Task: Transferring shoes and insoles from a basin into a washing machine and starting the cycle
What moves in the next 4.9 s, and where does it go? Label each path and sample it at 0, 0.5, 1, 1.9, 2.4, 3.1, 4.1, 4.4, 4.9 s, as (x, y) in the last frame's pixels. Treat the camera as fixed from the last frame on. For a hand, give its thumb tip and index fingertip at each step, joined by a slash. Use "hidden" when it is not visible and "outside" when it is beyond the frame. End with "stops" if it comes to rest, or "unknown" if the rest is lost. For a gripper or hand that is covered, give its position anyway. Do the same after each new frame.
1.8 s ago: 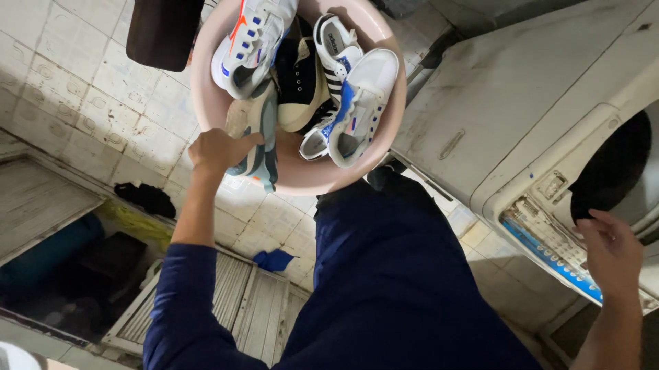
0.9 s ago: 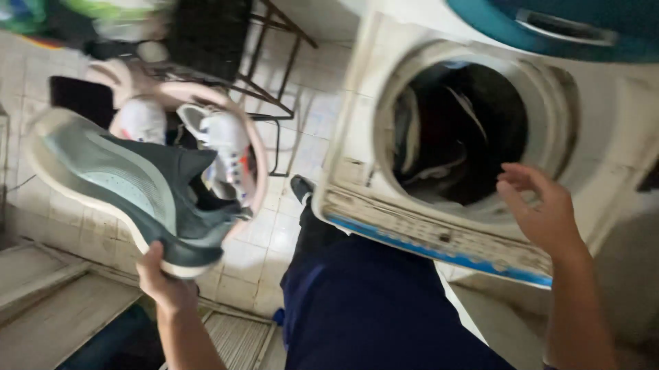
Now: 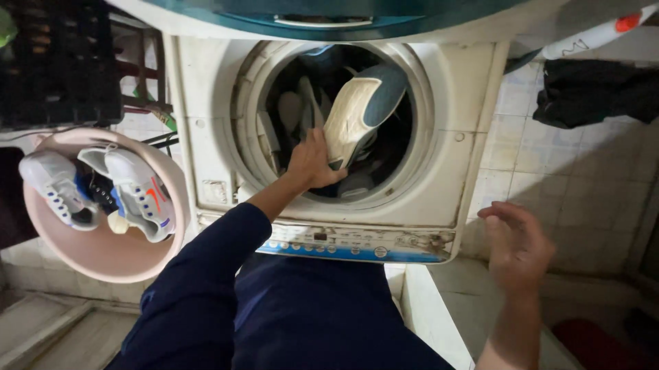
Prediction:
grey and teal sneaker: (360, 113) (370, 147) (350, 155) stops
white sneaker with blue sole and orange logo: (139, 192) (139, 192) (139, 192) (133, 187) (9, 200) (362, 173) (342, 76) (334, 83) (315, 111)
left hand: (347, 171)/(323, 135) (351, 187)/(335, 146) (334, 157)/(328, 136) (150, 208)/(149, 199) outside (82, 238)/(61, 209) (161, 286)/(161, 270) (148, 262)/(148, 254) (83, 213)/(65, 215)
right hand: (492, 217)/(496, 207) (474, 215)/(480, 204) (459, 187)/(462, 175) (175, 231)/(172, 221) (80, 227)/(70, 189) (383, 142)/(335, 135) (338, 102)/(371, 73) (353, 106)/(368, 78) (368, 185)/(386, 173)

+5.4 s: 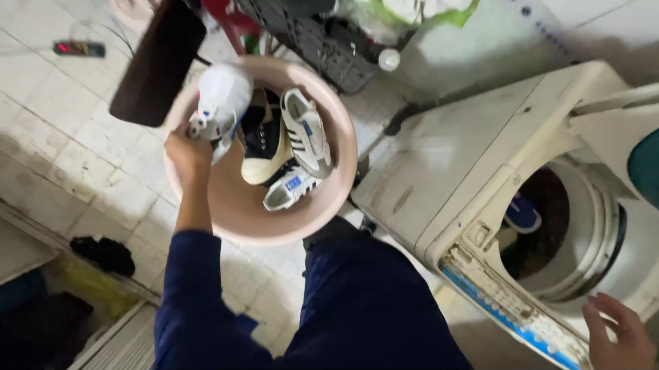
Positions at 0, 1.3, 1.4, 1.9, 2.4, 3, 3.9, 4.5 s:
white sneaker with blue sole and orange logo: (219, 108) (630, 250) (587, 237) (509, 242) (506, 260) (500, 249) (514, 258) (514, 258)
black canvas shoe with cream sole: (263, 139) (263, 139) (263, 139) (263, 139) (263, 139) (258, 129) (246, 144) (364, 144)
left hand: (196, 142)/(199, 126) (616, 255)/(649, 235) (556, 236)/(582, 217) (348, 243)/(331, 225) (298, 216)/(290, 204) (266, 177)/(245, 150) (241, 147)/(230, 149) (352, 185)/(326, 181)
right hand: (585, 302)/(600, 294) (598, 293)/(652, 249) (572, 278)/(619, 243) (511, 265)/(525, 234) (490, 259)/(495, 238) (484, 253)/(492, 240) (539, 255)/(543, 244) (565, 269)/(571, 256)

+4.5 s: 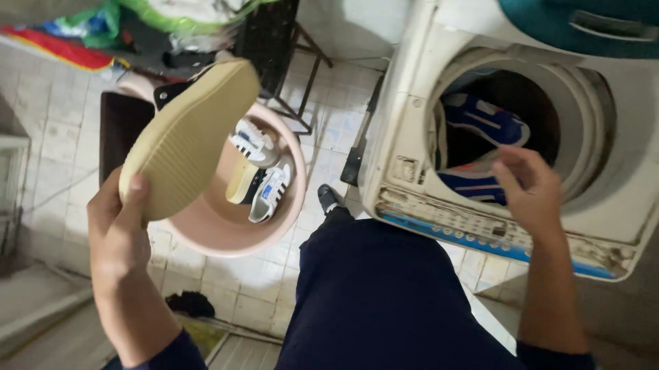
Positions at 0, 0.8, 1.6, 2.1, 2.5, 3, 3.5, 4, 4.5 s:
black canvas shoe with cream sole: (188, 139) (512, 128) (443, 124) stops
black canvas shoe with cream sole: (244, 181) (244, 181) (244, 181) (243, 164) (247, 167) (233, 172) (209, 183) (213, 160) (241, 125)
left hand: (144, 176)/(156, 180) (538, 117)/(512, 102) (273, 212)/(265, 207) (253, 176)/(239, 168) (255, 183)/(231, 172) (242, 185)/(212, 175) (216, 204)/(182, 197) (199, 195)/(171, 177) (227, 159)/(187, 145)
right hand: (497, 166)/(500, 150) (493, 145)/(552, 107) (452, 130)/(461, 124) (535, 190)/(543, 181) (549, 244)/(554, 231) (534, 240)/(540, 227) (541, 197)/(549, 185) (563, 184)/(570, 171) (579, 189)/(587, 177)

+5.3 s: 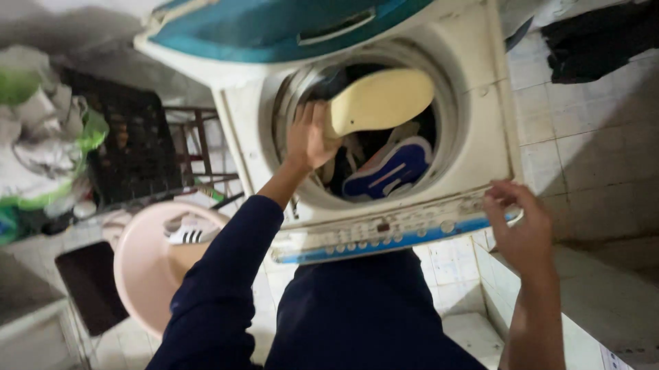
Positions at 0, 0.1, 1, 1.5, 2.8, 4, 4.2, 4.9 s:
black canvas shoe with cream sole: (379, 101) (381, 101) (364, 108) stops
white sneaker with black stripes: (193, 232) (193, 232) (193, 232) (193, 232) (176, 235) (157, 256) (170, 252) (172, 256)
white sneaker with black stripes: (229, 264) (229, 264) (229, 264) (219, 258) (209, 267) (114, 315) (107, 322) (113, 316)
left hand: (341, 139)/(326, 104) (346, 135)/(333, 98) (335, 144)/(326, 127) (223, 273)/(216, 272) (204, 296)/(205, 290) (122, 356)/(112, 344) (128, 360)/(111, 350) (106, 341)/(112, 334)
right hand: (488, 201)/(491, 187) (484, 207)/(488, 193) (469, 171)/(468, 161) (334, 211)/(338, 200) (189, 253)/(196, 230) (164, 250)/(175, 252) (178, 245)/(186, 246) (182, 259)/(190, 258)

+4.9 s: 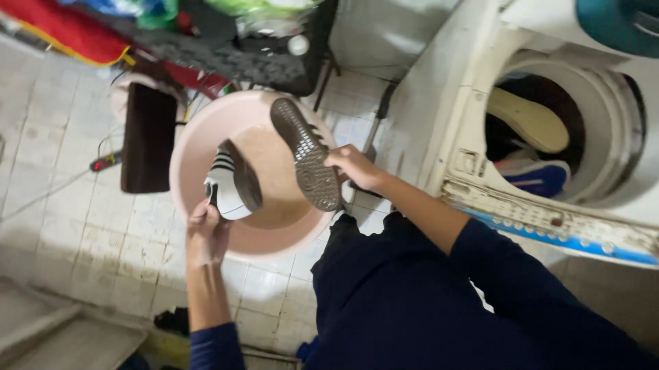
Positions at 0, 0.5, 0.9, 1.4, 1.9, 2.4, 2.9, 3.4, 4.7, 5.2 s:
white sneaker with black stripes: (306, 154) (311, 139) (431, 100) (578, 151) (514, 122) (522, 93) (515, 95) stops
white sneaker with black stripes: (233, 181) (258, 198) (244, 195) (246, 215) (287, 215) (302, 199) (306, 170) (317, 170) (521, 121) (513, 121)
left hand: (215, 204)/(221, 199) (241, 202)/(238, 200) (223, 202)/(217, 200) (224, 220)/(218, 223) (266, 227)/(264, 226) (280, 212)/(276, 210) (260, 191)/(271, 186) (268, 177)/(273, 168) (302, 259)/(289, 256) (312, 265)/(303, 262)
right hand: (321, 162)/(321, 165) (353, 168)/(340, 169) (506, 136)/(498, 135) (601, 154)/(590, 144) (531, 109)/(526, 111) (534, 112)/(523, 98) (382, 177)/(371, 132) (332, 190)/(311, 131) (532, 145)/(524, 105) (525, 145)/(517, 112)

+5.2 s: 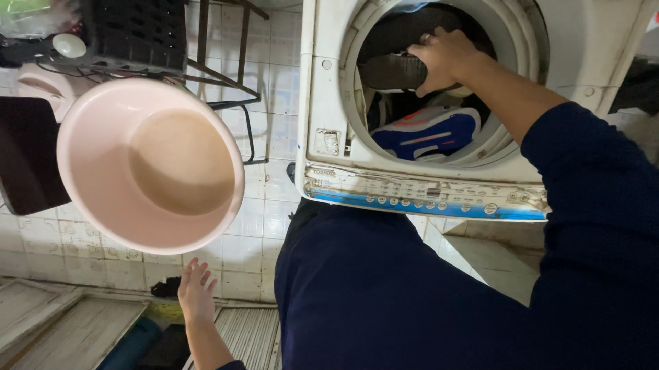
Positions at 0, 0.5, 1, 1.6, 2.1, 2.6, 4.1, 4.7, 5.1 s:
white sneaker with black stripes: (402, 72) (398, 82) (409, 134) (419, 137) (419, 137) (419, 137) hidden hidden hidden
teal washing machine lid: outside outside outside outside outside outside (397, 88) stops
left hand: (197, 265)/(196, 259) (205, 264)/(205, 259) (212, 266)/(214, 261) (206, 248)/(198, 255) (166, 242)/(151, 253) (174, 229)/(162, 237) (190, 182)/(188, 183) (206, 187)/(206, 188) (205, 186)/(207, 186)
right hand: (418, 98)/(412, 56) (421, 109)/(413, 71) (418, 159)/(413, 118) (408, 124)/(411, 101) unknown

